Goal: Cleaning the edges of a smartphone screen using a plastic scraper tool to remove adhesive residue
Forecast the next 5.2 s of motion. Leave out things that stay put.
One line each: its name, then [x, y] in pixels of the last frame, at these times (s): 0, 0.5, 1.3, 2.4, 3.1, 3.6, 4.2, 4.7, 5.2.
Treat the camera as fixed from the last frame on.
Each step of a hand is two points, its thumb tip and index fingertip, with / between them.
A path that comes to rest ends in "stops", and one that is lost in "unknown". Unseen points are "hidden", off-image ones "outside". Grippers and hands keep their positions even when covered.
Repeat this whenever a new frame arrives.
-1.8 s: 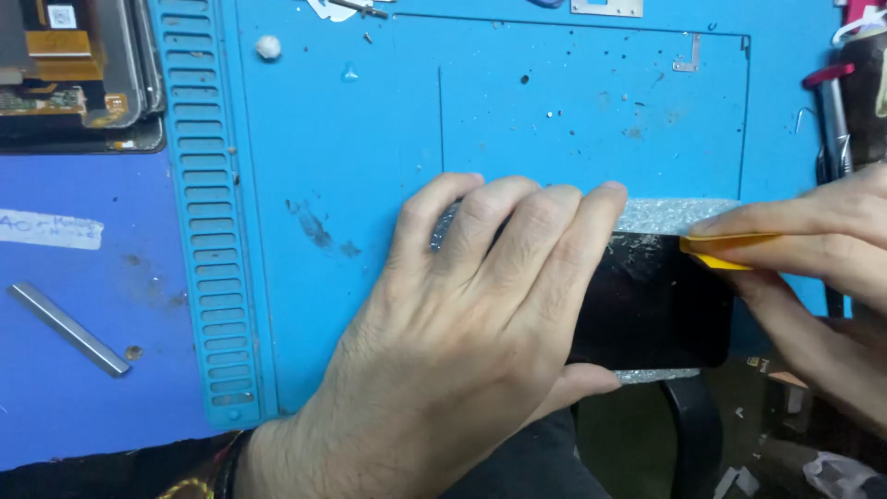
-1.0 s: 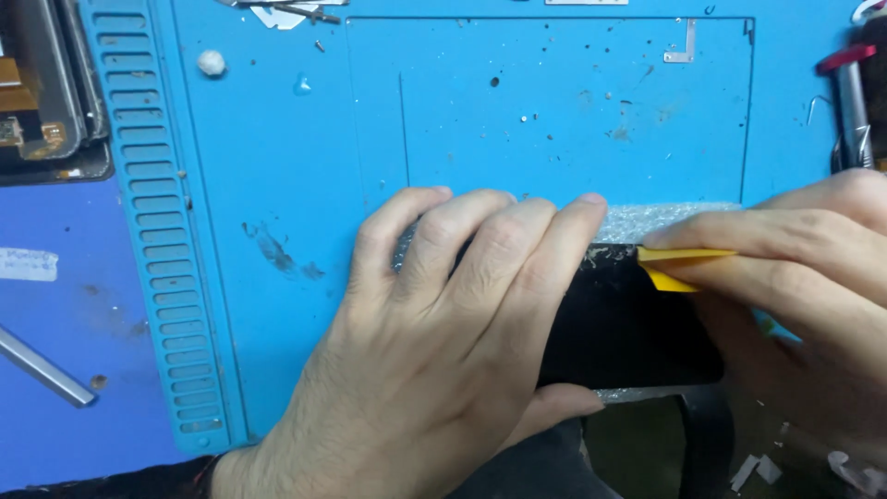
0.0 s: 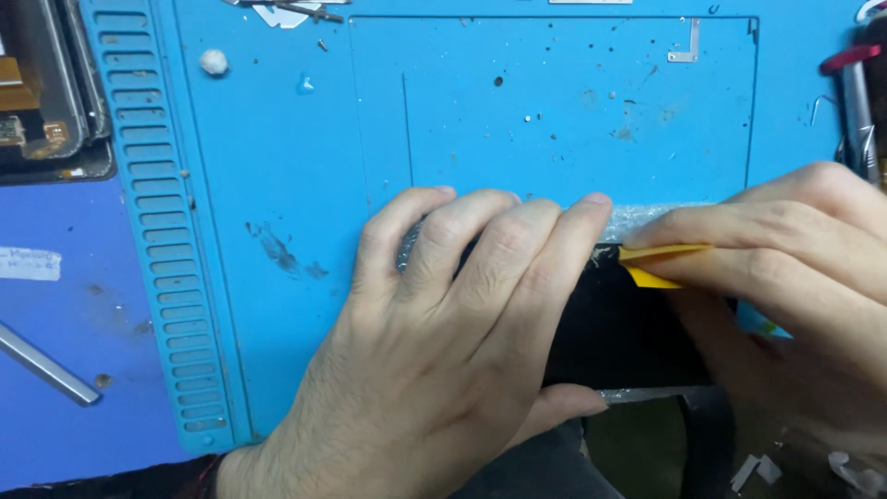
yellow plastic scraper: [654, 262] [679, 267] [691, 269] [689, 275] [652, 273] [662, 274] [698, 264] [667, 264] [654, 267]
left hand: [640, 398]/[587, 198] [626, 414]/[587, 201] [618, 424]/[586, 203] [624, 416]/[586, 204] [605, 419]/[584, 204] [613, 418]/[584, 207] [611, 422]/[583, 206] [607, 416]/[585, 203] [606, 415]/[587, 206]
right hand: [661, 286]/[637, 255] [692, 287]/[658, 260] [710, 290]/[675, 262] [700, 303]/[670, 265] [662, 296]/[634, 261] [668, 296]/[643, 262] [704, 291]/[681, 258] [677, 285]/[652, 258] [663, 288]/[641, 259]

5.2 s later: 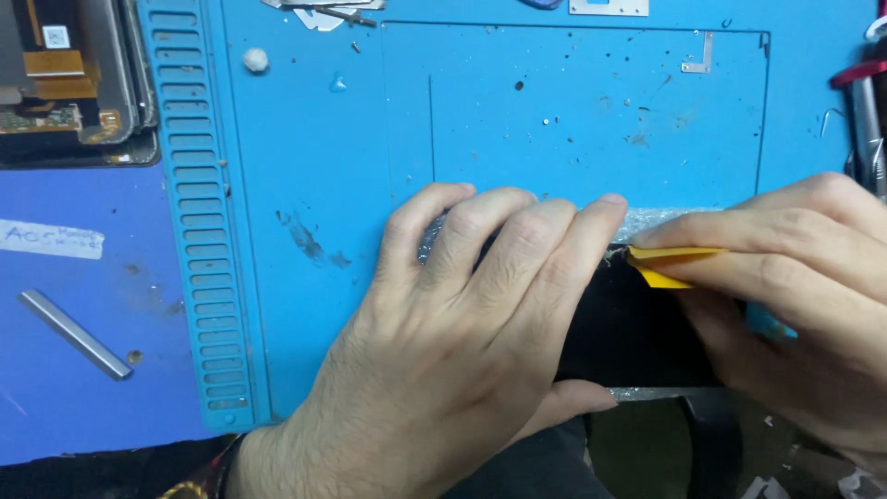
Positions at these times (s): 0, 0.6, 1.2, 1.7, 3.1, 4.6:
yellow plastic scraper: [664, 263] [666, 260] [663, 270] [665, 267] [651, 275] [686, 290]
right hand: [672, 284]/[651, 256] [675, 267]/[653, 256] [675, 300]/[645, 261] [678, 293]/[647, 255] [665, 302]/[641, 261] [688, 315]/[674, 275]

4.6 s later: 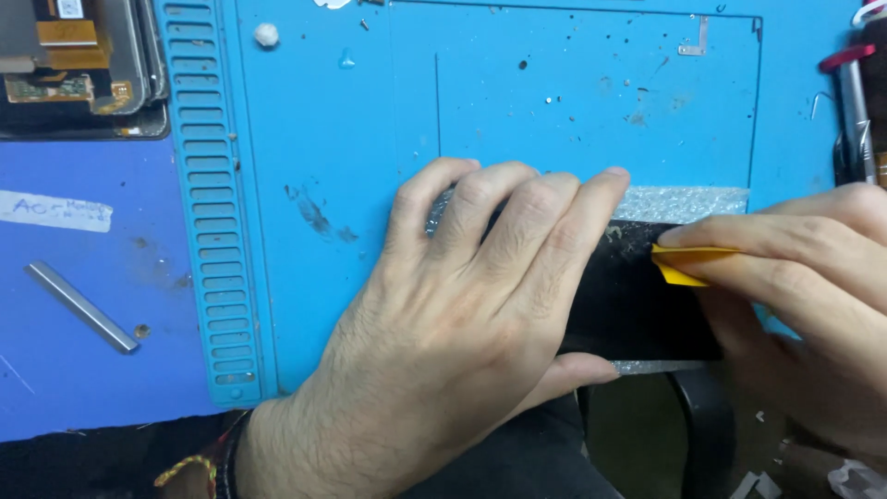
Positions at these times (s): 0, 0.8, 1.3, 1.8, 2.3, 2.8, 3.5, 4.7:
yellow plastic scraper: [685, 262] [693, 260] [683, 267] [663, 259] [673, 262] [681, 269] [656, 260] [656, 259]
right hand: [687, 286]/[673, 248] [701, 271]/[680, 248] [687, 283]/[672, 258] [673, 263]/[650, 250] [679, 264]/[659, 256] [685, 282]/[670, 259] [660, 260]/[644, 252] [657, 265]/[642, 248]

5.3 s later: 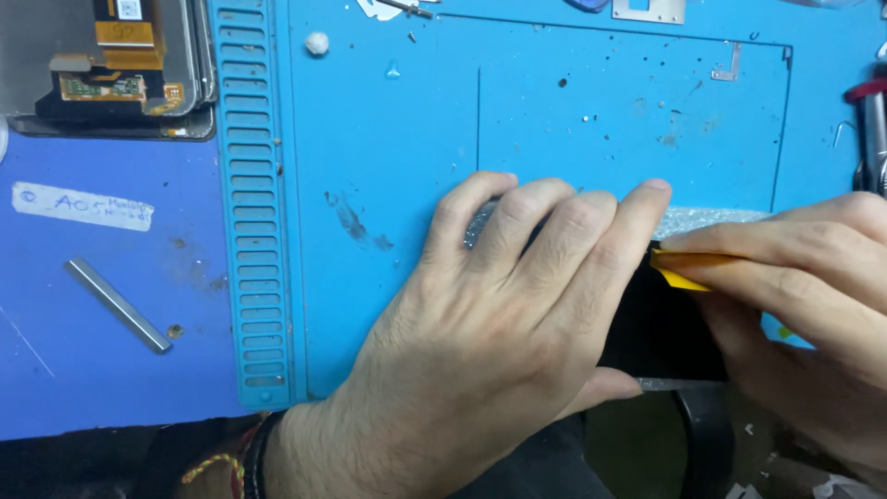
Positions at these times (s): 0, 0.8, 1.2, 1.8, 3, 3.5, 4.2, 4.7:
yellow plastic scraper: [685, 268] [686, 269] [668, 259] [663, 263] [673, 270] [662, 265] [682, 274] [661, 279]
left hand: [648, 400]/[645, 183] [688, 396]/[648, 185] [650, 397]/[656, 175] [659, 394]/[651, 177] [648, 403]/[676, 162] stops
right hand: [695, 274]/[674, 255] [694, 283]/[677, 256] [677, 274]/[660, 245] [668, 275]/[647, 254] [678, 274]/[660, 258] [671, 279]/[644, 254] [692, 276]/[676, 265] [667, 286]/[643, 263]

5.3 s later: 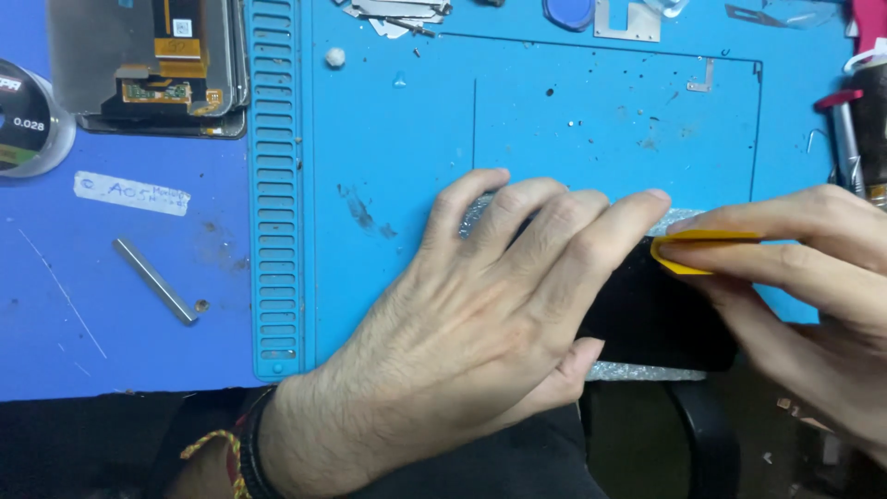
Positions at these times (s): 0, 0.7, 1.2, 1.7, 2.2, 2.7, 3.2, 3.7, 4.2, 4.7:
yellow plastic scraper: [690, 249] [667, 235] [637, 234] [644, 237] [650, 242] [632, 237] [634, 236] [651, 241] [648, 243] [625, 238]
black smartphone screen: [607, 297] [581, 282] [576, 272] stops
left hand: [588, 340]/[652, 201] [569, 364]/[558, 196] [573, 357]/[551, 195] [567, 367]/[544, 197] [580, 358]/[541, 195] [576, 362]/[540, 189] [568, 363]/[540, 187] [573, 367]/[542, 195] [573, 366]/[543, 191] [566, 361]/[544, 192]
right hand: [690, 270]/[664, 242] [676, 246]/[642, 227] [646, 255]/[624, 227] [645, 254]/[629, 224] [664, 250]/[639, 229] [645, 251]/[619, 217] [642, 247]/[621, 220] [661, 244]/[630, 231] [652, 256]/[631, 229] [638, 262]/[612, 222]

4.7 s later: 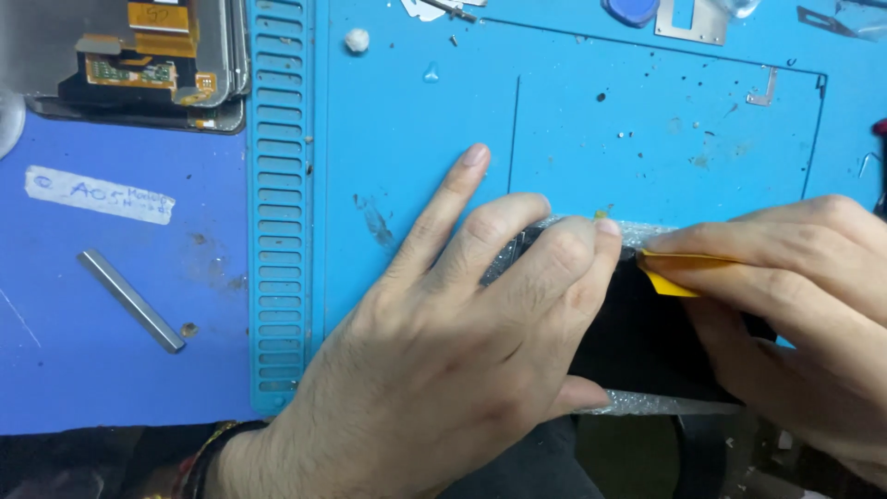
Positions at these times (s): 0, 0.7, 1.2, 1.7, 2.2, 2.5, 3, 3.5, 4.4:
yellow plastic scraper: [675, 272] [710, 278] [694, 278] [684, 275] [690, 276] [682, 275] [703, 285] stops
right hand: [687, 299]/[663, 253] [715, 278]/[689, 266] [705, 285]/[680, 264] [694, 284]/[670, 256] [709, 286]/[680, 268] [694, 286]/[670, 267] [709, 302]/[694, 273] [712, 318]/[692, 276] [707, 314]/[688, 270]

